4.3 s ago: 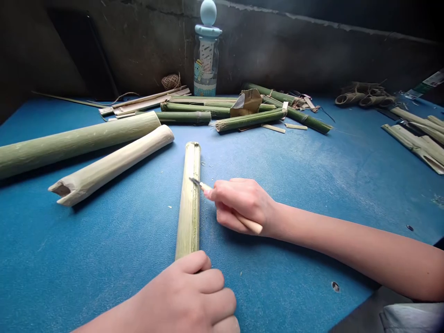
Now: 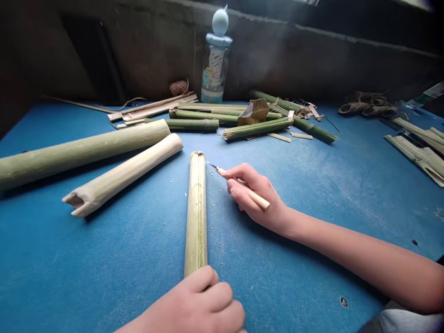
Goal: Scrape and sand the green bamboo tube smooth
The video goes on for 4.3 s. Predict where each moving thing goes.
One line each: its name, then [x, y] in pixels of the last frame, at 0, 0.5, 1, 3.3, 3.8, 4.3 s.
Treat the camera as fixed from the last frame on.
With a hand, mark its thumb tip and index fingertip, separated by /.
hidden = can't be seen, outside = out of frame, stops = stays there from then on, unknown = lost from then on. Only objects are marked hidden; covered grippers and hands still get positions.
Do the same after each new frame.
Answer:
wooden-handled carving knife: [240, 186] [238, 153] stops
scraped pale green bamboo tube: hidden [199, 234] [201, 256] [191, 238] stops
brown sandpaper sheet: [254, 112] [254, 112] [256, 112] [191, 247] [198, 172] [194, 184]
right hand: [230, 186]/[223, 180] [262, 144]/[255, 138] [243, 86]/[243, 72] [201, 253]/[182, 247] [201, 213]/[182, 209] [193, 216]/[175, 213]

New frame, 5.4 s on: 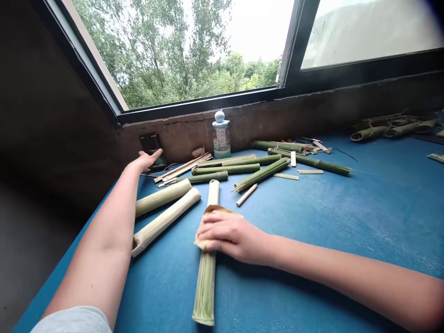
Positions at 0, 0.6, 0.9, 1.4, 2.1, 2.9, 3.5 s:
scraped pale green bamboo tube: [208, 252] [203, 240] [210, 246] [199, 240] [210, 241] [209, 237] [213, 251]
brown sandpaper sheet: [215, 227] [204, 275] [209, 214] [198, 271] [208, 218] [205, 202] [208, 223]
left hand: [159, 155]/[154, 154] [153, 158]/[152, 161] [151, 151]/[152, 153] [147, 146]/[143, 144] [146, 159]/[141, 157] [159, 170]/[153, 174] [159, 173]/[153, 176]
right hand: [202, 268]/[193, 263] [201, 306]/[187, 301] [205, 238]/[197, 237] [199, 300]/[187, 291] [203, 250]/[195, 249] [203, 221]/[198, 216] [214, 256]/[194, 226]

